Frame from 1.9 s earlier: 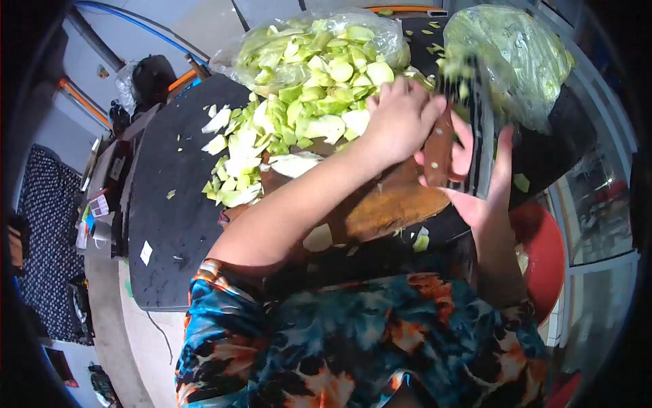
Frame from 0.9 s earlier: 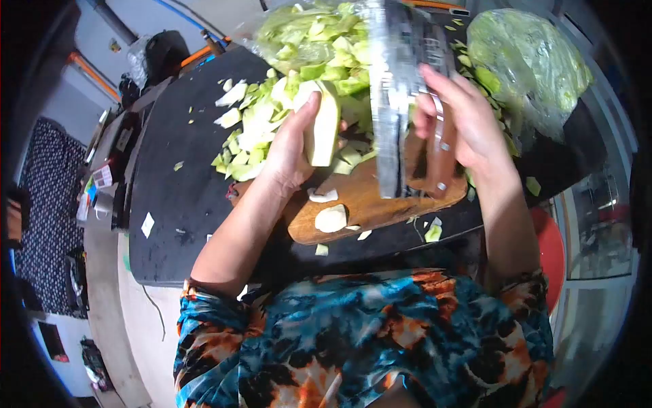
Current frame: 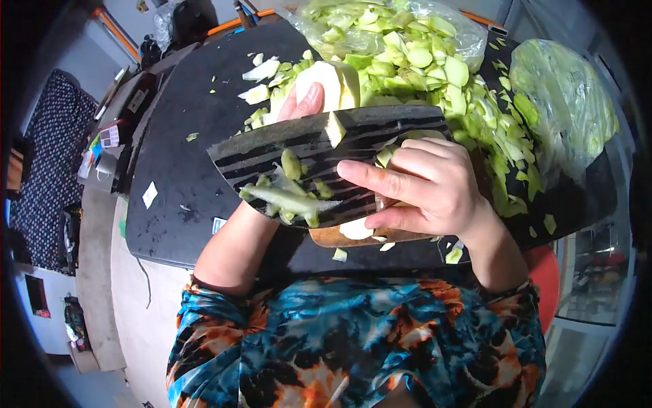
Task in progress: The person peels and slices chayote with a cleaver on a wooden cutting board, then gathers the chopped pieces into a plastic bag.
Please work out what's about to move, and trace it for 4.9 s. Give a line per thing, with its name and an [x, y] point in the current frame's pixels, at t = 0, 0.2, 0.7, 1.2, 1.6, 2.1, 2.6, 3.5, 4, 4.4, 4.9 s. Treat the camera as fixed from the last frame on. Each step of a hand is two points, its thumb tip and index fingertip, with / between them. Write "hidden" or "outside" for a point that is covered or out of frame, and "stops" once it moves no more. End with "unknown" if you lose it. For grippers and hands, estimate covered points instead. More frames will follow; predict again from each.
striped cleaver with wooden handle: [331, 163] [337, 143] [363, 104] [368, 94] [417, 52] [349, 131] [358, 114] [405, 38] [391, 117] [391, 122] [392, 127]
peeled chayote: [331, 90] [335, 86] [343, 118] [346, 119] [358, 107] [328, 112] [300, 116] [342, 107] [327, 122] [329, 121] [334, 129]
left hand: [304, 109]/[322, 104] [298, 111]/[322, 101] [337, 102]/[346, 94] [344, 95]/[359, 102] [379, 116]/[352, 88] [354, 124]/[350, 106] [358, 126]/[359, 116] [358, 100]/[347, 87] [293, 80]/[334, 84] [299, 84]/[328, 84] [307, 85]/[333, 86]
right hand: [371, 218]/[345, 169] [379, 206]/[360, 143] [384, 139]/[380, 104] [388, 119]/[386, 95] [432, 83]/[436, 79] [353, 183]/[389, 162] [354, 155]/[390, 145] [411, 52]/[422, 70] [420, 104]/[406, 114] [425, 106]/[409, 113] [426, 112]/[407, 115]

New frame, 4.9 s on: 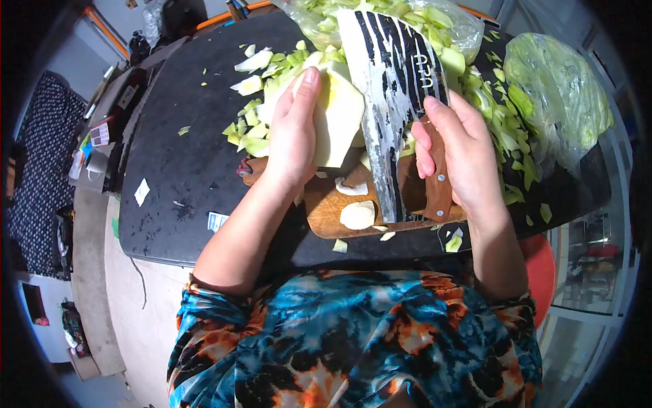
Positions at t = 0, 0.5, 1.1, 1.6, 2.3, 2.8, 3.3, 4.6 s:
striped cleaver with wooden handle: [395, 114] [407, 124] [415, 136] [444, 146] [461, 154] [468, 179] [469, 190] [448, 183]
peeled chayote: [334, 117] [345, 127] [348, 134] [329, 117] [336, 133] [348, 156] [350, 165] [349, 152]
left hand: [308, 72]/[333, 74] [337, 82]/[356, 94] [352, 92]/[363, 100] [310, 73]/[335, 72] [335, 95]/[354, 90] [372, 131]/[373, 125] [377, 137]/[376, 139] [360, 104]/[369, 113]
right hand: [430, 100]/[410, 102] [442, 108]/[433, 125] [445, 115]/[439, 133] [482, 150]/[468, 147] [505, 166]/[498, 142] [508, 173]/[501, 182] [499, 171]/[510, 201] [483, 160]/[486, 190]

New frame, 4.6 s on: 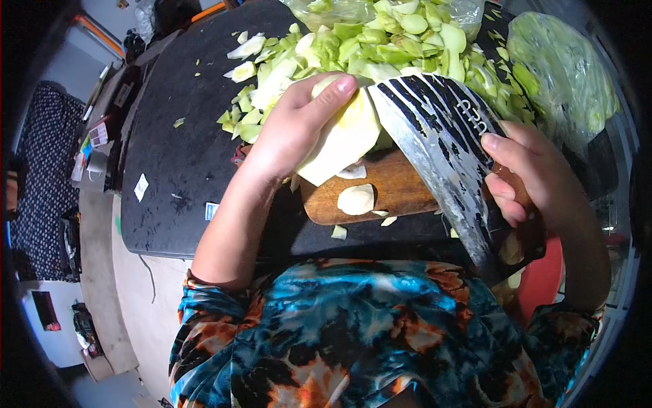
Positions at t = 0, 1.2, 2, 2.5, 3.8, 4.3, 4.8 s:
striped cleaver with wooden handle: [450, 163] [424, 153] [396, 132] [402, 136] [390, 139] [404, 136] [389, 136]
peeled chayote: [341, 133] [339, 117] [332, 110] [338, 114] stops
left hand: [350, 80]/[363, 90] [330, 65]/[348, 77] [298, 61]/[329, 65] [315, 61]/[341, 68] [322, 66]/[340, 74] [332, 71]/[348, 72] [319, 67]/[341, 71]
right hand: [488, 138]/[492, 171] [454, 131]/[446, 153] [428, 122]/[417, 143] [430, 122]/[423, 144] [411, 125]/[402, 145] [424, 122]/[420, 144] [413, 125]/[407, 145]

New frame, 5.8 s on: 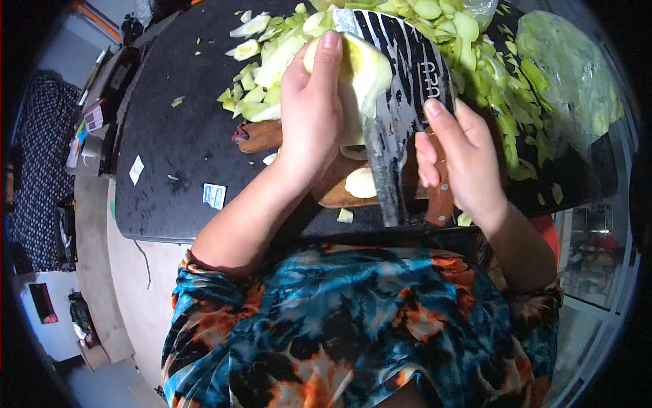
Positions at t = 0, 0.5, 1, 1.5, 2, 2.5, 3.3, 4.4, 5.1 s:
striped cleaver with wooden handle: [405, 112] outside [397, 7] [347, 6] [388, 130] [379, 132] [432, 110] [415, 128] [403, 133]
peeled chayote: [354, 87] [478, 62] [453, 118] [488, 145] [515, 131] [511, 133] [518, 134] [507, 152] [487, 139]
left hand: [325, 37]/[352, 46] outside [377, 54]/[384, 40] [289, 12]/[300, 12] [312, 138]/[309, 122] [302, 126]/[304, 110] [360, 94]/[346, 70] [349, 128]/[326, 114] [377, 134]/[348, 113]
right hand: [431, 105]/[427, 123] [480, 92]/[431, 46] [438, 175]/[424, 83] [467, 178]/[472, 114] [491, 156]/[490, 106] [486, 160]/[488, 108] [499, 139]/[501, 94] [484, 161]/[474, 124] [470, 137]/[455, 111]

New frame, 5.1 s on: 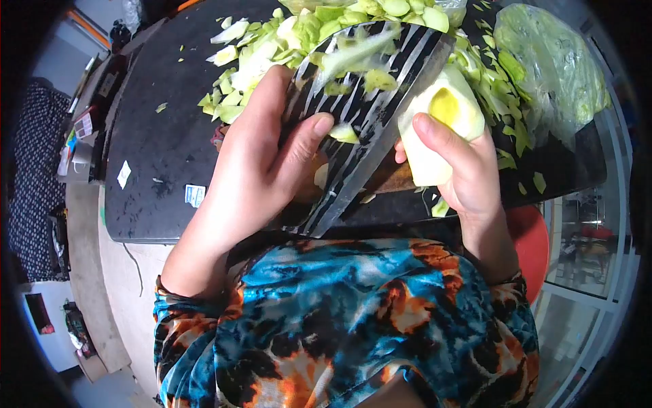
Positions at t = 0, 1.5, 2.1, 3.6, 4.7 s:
striped cleaver with wooden handle: [351, 122] [355, 148] [360, 136] [369, 119] [376, 113]
peeled chayote: [440, 122] [420, 147] [421, 130] [427, 113] [431, 106]
left hand: [326, 125]/[299, 108] [337, 140]/[318, 119] [346, 124]/[329, 102] [352, 113]/[338, 100] [358, 106]/[345, 96]
right hand: [421, 121]/[408, 98] [392, 148]/[389, 137] [396, 113]/[389, 96] [413, 80]/[408, 60] [423, 69]/[407, 55]

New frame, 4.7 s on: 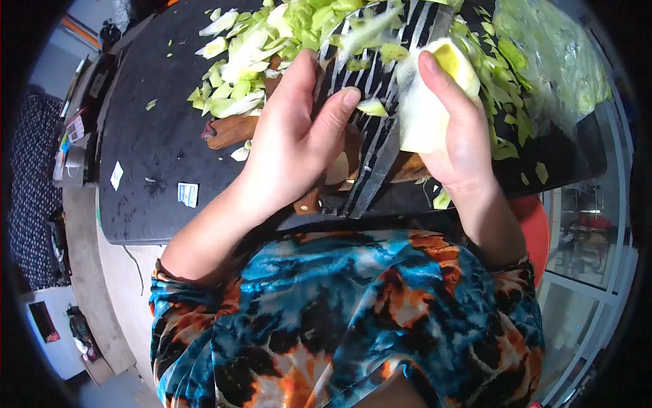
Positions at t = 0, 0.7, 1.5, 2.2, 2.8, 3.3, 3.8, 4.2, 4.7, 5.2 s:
striped cleaver with wooden handle: [375, 102] [366, 111] [359, 119] [359, 118] [355, 115] [322, 72] [303, 74] [302, 52] [291, 45] [363, 21]
peeled chayote: [436, 94] [423, 97] [412, 106] [410, 101] [404, 99] [384, 52] [412, 53] [360, 41] [179, 61] [230, 70]
left hand: [355, 94]/[341, 84] [353, 108]/[340, 93] [345, 107]/[329, 84] [350, 103]/[336, 88] [341, 95]/[319, 89] [310, 24]/[310, 24] [291, 40]/[280, 37] [357, 68]/[322, 14] [135, 44]/[186, 23] [201, 49]/[241, 40]
right hand: [427, 54]/[408, 39] [422, 63]/[405, 50] [389, 87]/[378, 65] [385, 80]/[374, 60] [377, 89]/[360, 71] [421, 5]/[362, 11] [419, 31]/[382, 26] outside [230, 114]/[245, 81] [400, 38]/[400, 19]

